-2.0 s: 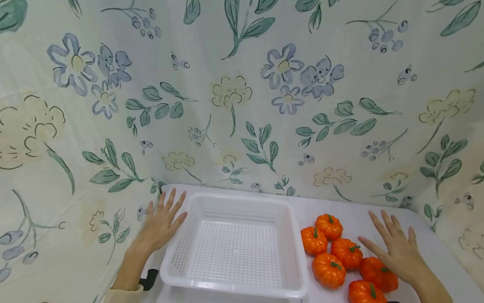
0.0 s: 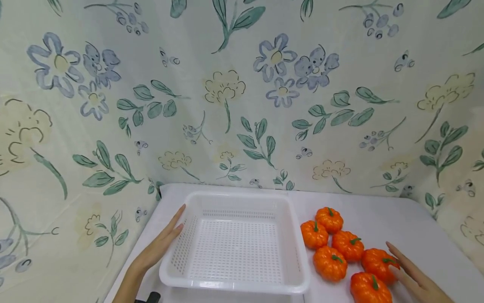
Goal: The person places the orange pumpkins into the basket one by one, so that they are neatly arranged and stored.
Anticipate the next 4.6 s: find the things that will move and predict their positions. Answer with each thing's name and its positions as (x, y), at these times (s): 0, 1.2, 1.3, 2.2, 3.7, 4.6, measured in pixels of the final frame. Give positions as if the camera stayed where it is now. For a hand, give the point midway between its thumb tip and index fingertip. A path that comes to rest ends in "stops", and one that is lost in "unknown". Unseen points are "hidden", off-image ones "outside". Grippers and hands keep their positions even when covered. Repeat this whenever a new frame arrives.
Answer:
orange pumpkin: (380, 266) (381, 264) (384, 262) (339, 222) (233, 210) (208, 224)
right hand: (390, 254) (387, 259) (389, 257) (345, 217) (237, 207) (210, 223)

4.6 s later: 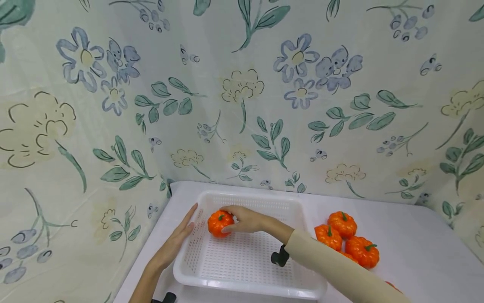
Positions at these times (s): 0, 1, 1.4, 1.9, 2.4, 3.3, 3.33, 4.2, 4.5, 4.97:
orange pumpkin: (342, 225) (342, 225) (342, 225) (342, 225) (342, 225) (342, 225) (342, 225) (346, 217) (343, 207) (331, 197)
right hand: (223, 223) (239, 214) (278, 196) (342, 200) (356, 215) (347, 222) (346, 222) (345, 215) (343, 204) (331, 194)

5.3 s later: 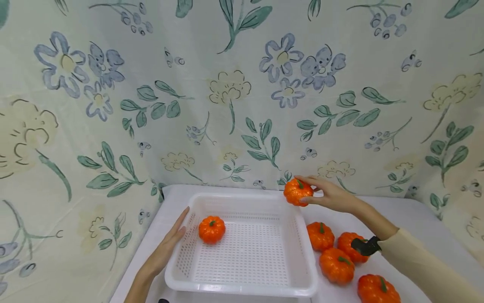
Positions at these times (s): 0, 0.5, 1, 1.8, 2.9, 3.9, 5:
orange pumpkin: (298, 193) (263, 202) (243, 216) (238, 228) stops
right hand: (301, 190) (266, 200) (245, 215) (239, 227) (246, 222) (320, 204) (362, 242)

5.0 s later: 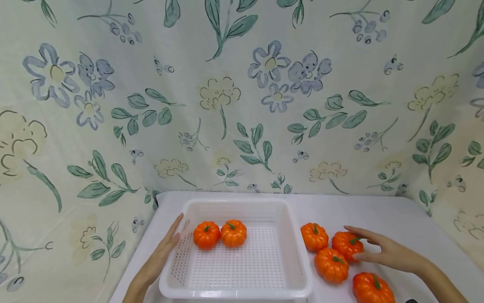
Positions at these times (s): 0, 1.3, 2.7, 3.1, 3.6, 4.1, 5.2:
orange pumpkin: (347, 247) (346, 247) (343, 215) (323, 204) (301, 206) (280, 212) (261, 231)
right hand: (354, 241) (351, 244) (347, 212) (328, 201) (305, 203) (285, 209) (263, 230)

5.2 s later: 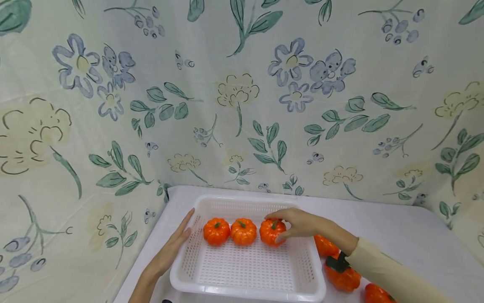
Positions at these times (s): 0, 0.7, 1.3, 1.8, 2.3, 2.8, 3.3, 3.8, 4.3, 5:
orange pumpkin: (378, 295) (378, 295) (378, 295) (378, 295) (378, 295) (378, 295) (378, 295) (378, 295) outside (387, 301)
right hand: (274, 231) (272, 233) (277, 225) (316, 219) (362, 242) (385, 267) (382, 288) (385, 296) (390, 301) (387, 294)

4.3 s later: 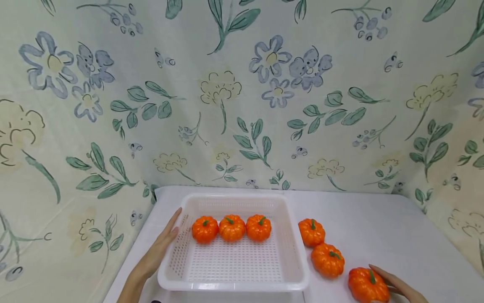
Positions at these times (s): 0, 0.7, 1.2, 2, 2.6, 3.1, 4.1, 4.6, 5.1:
orange pumpkin: (368, 285) (365, 282) (361, 265) (314, 228) (278, 223) (253, 226) (222, 238) (206, 252) (203, 261)
right hand: (372, 284) (369, 278) (365, 261) (319, 226) (282, 219) (257, 223) (225, 237) (210, 249) (205, 257)

